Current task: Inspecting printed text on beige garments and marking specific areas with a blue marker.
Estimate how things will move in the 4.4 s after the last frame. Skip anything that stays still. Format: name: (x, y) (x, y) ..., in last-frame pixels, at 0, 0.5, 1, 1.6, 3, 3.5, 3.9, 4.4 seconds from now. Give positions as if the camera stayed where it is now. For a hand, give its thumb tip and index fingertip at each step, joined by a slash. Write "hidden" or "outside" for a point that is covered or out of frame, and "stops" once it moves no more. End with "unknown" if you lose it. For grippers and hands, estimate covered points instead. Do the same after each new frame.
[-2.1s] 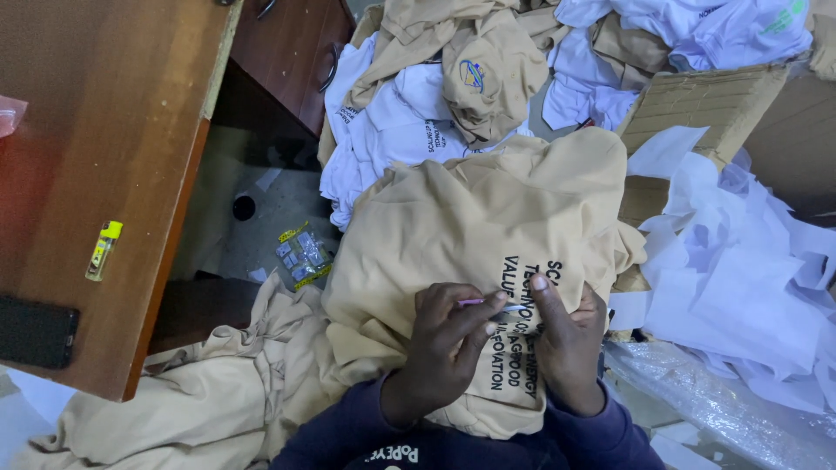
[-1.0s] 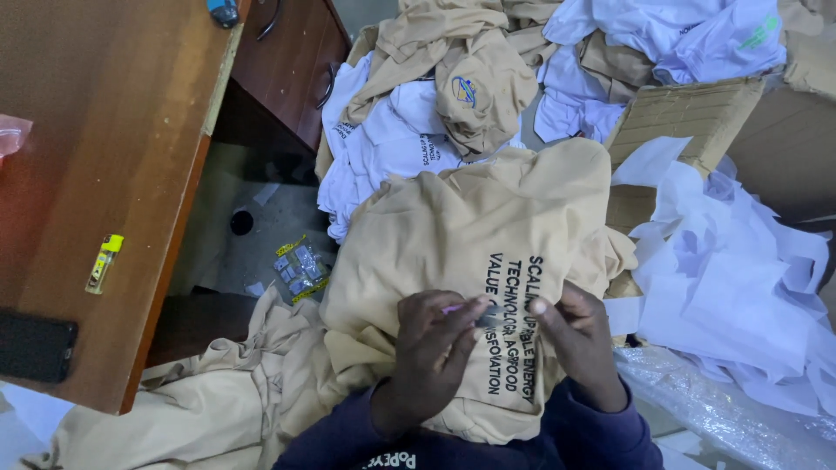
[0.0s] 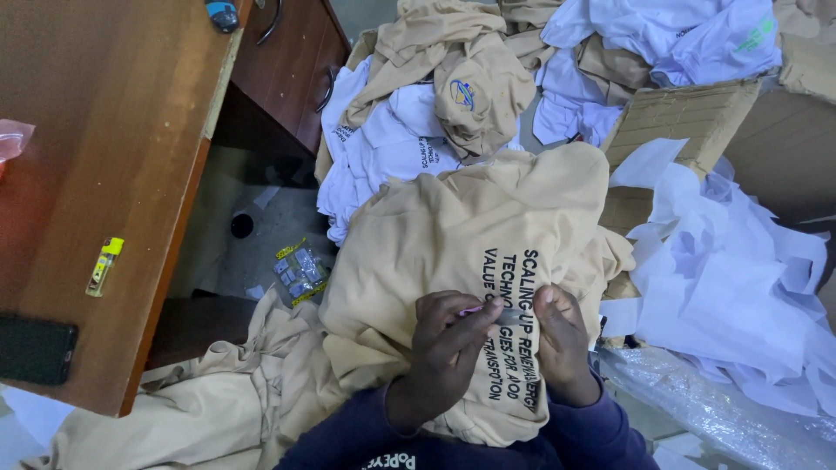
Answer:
left hand: (486, 318)/(499, 303) (479, 316)/(493, 302) (483, 320)/(493, 306) (498, 332)/(508, 313) (499, 324)/(508, 299) (505, 321)/(515, 299) (496, 313)/(509, 296) (487, 322)/(489, 294)
right hand: (544, 287)/(514, 309) (540, 291)/(495, 296) (541, 300)/(491, 296) (562, 284)/(518, 268) (549, 293)/(519, 281) (550, 293)/(514, 287) (548, 293)/(514, 288) (539, 317)/(514, 319)

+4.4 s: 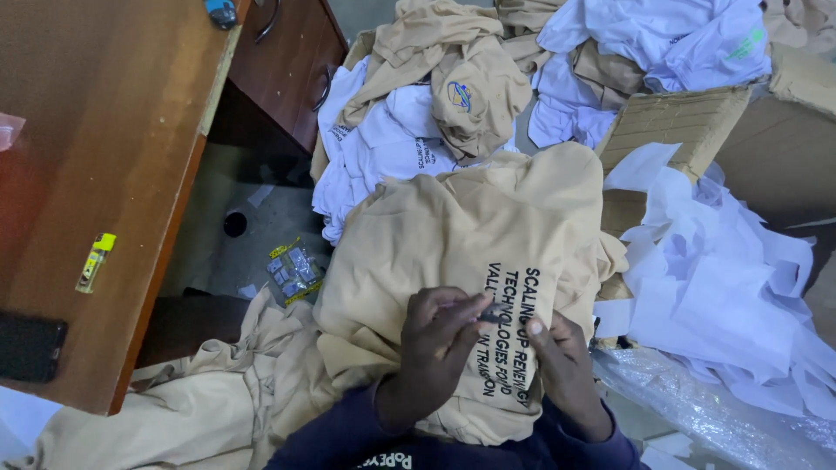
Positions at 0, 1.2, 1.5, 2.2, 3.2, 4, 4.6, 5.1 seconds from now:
pink-handled thread snips: (478, 315) (492, 338) (488, 337) (493, 343) (466, 326) (467, 346) stops
left hand: (482, 322)/(485, 295) (498, 343)/(501, 329) (494, 344)/(499, 327) (498, 346)/(501, 336) (475, 336)/(478, 310) (479, 355)/(476, 330) (480, 348)/(480, 334) (481, 347)/(481, 333)
right hand: (533, 317)/(509, 319) (534, 306)/(493, 308) (535, 307)/(493, 310) (534, 306)/(492, 311) (507, 333)/(485, 308) (521, 308)/(496, 293) (518, 310)/(492, 294) (516, 319)/(493, 311)

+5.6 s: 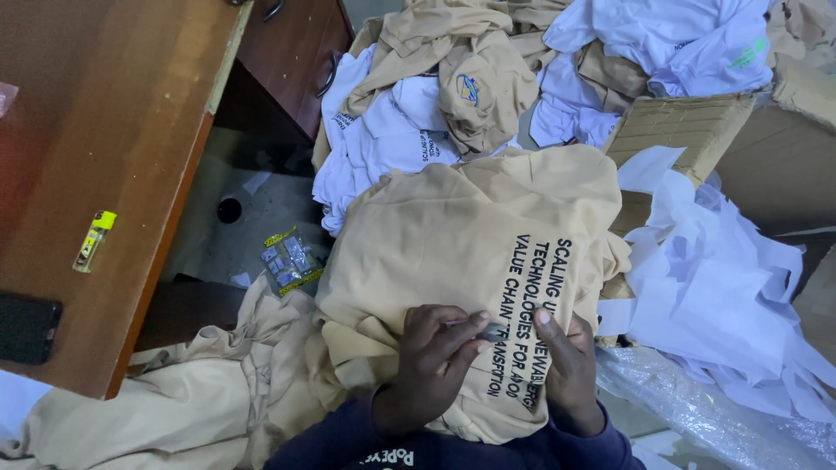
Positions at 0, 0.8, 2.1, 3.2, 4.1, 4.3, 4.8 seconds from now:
pink-handled thread snips: (477, 330) (473, 324) (489, 302) (497, 290) (475, 252) (485, 293) (476, 328)
left hand: (486, 337)/(485, 314) (486, 332)/(487, 312) (499, 314)/(505, 288) (504, 304)/(510, 278) (484, 270)/(488, 244) (483, 298)/(488, 274) (485, 340)/(491, 316)
right hand: (538, 308)/(512, 292) (534, 310)/(513, 298) (555, 339)/(528, 308) (539, 298)/(526, 295) (536, 304)/(527, 298) (560, 335)/(548, 273) (533, 293)/(504, 281)

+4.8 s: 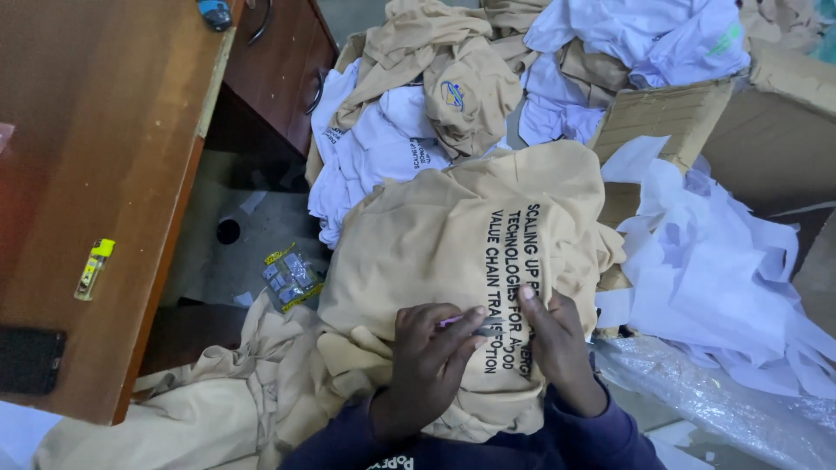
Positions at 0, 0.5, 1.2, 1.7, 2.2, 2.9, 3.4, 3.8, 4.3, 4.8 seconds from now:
beige garment with black lettering: (466, 272) (466, 262) (465, 266) (467, 267) (466, 266) (454, 297) (458, 306) (458, 302) (456, 305) (452, 307)
pink-handled thread snips: (469, 324) (467, 326) (476, 331) (474, 324) (451, 299) (480, 437) (441, 386) (441, 386) (447, 388) (467, 389)
left hand: (479, 335)/(482, 310) (480, 343)/(480, 320) (480, 337)/(484, 322) (482, 332)/(481, 319) (456, 310)/(454, 287) (487, 440)/(498, 421) (452, 397)/(453, 373) (452, 397)/(455, 372) (454, 398)/(456, 374) (475, 409)/(482, 381)
right hand: (522, 285)/(494, 276) (508, 274)/(492, 276) (508, 276)/(494, 259) (508, 278)/(490, 268) (501, 335)/(491, 303) (498, 353)/(485, 334) (494, 379)/(491, 346) (491, 382)/(490, 345) (499, 382)/(489, 353) (533, 368)/(505, 353)

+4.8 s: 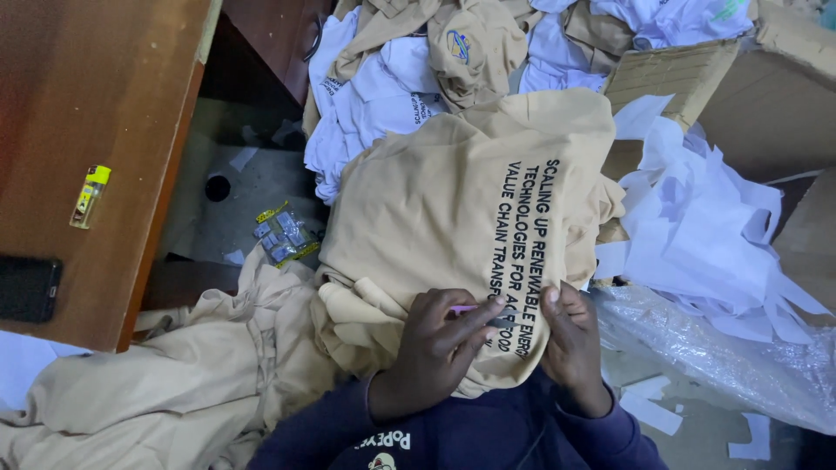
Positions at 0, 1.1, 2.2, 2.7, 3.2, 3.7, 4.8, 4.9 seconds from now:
pink-handled thread snips: (483, 309) (498, 320) (470, 318) (478, 417) (453, 380) (467, 381) (454, 339) (452, 336)
left hand: (489, 330)/(500, 299) (503, 334)/(518, 312) (479, 327)/(476, 296) (487, 431)/(487, 399) (467, 388)/(454, 364) (476, 391)/(471, 373) (463, 344)/(459, 319) (463, 339)/(461, 313)
right hand: (548, 289)/(518, 279) (547, 287)/(520, 284) (525, 345)/(501, 312) (527, 343)/(513, 340) (525, 343)/(514, 350) (519, 347)/(497, 330) (526, 343)/(491, 310) (510, 329)/(487, 299)

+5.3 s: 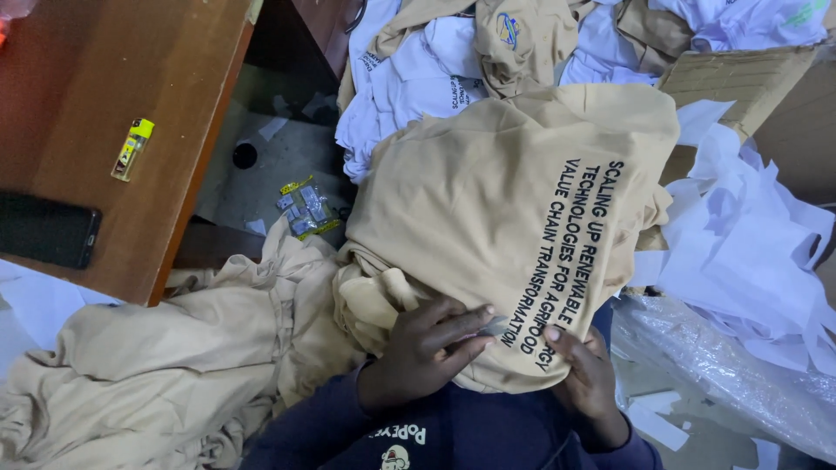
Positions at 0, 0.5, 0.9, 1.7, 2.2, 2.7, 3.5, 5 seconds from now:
pink-handled thread snips: (479, 330) (479, 334) (479, 336) (480, 335) (482, 331) (505, 340) (501, 319) (522, 322)
left hand: (489, 340)/(492, 308) (490, 342)/(494, 313) (489, 344)/(495, 314) (491, 340)/(493, 319) (489, 337)/(492, 313) (516, 352)/(524, 321) (507, 324)/(516, 296) (530, 330)/(535, 302)
right hand: (546, 330)/(535, 296) (547, 332)/(534, 302) (547, 333)/(535, 301) (546, 335)/(539, 300) (544, 337)/(537, 302) (557, 319)/(539, 293) (559, 303)/(540, 277) (565, 313)/(552, 293)

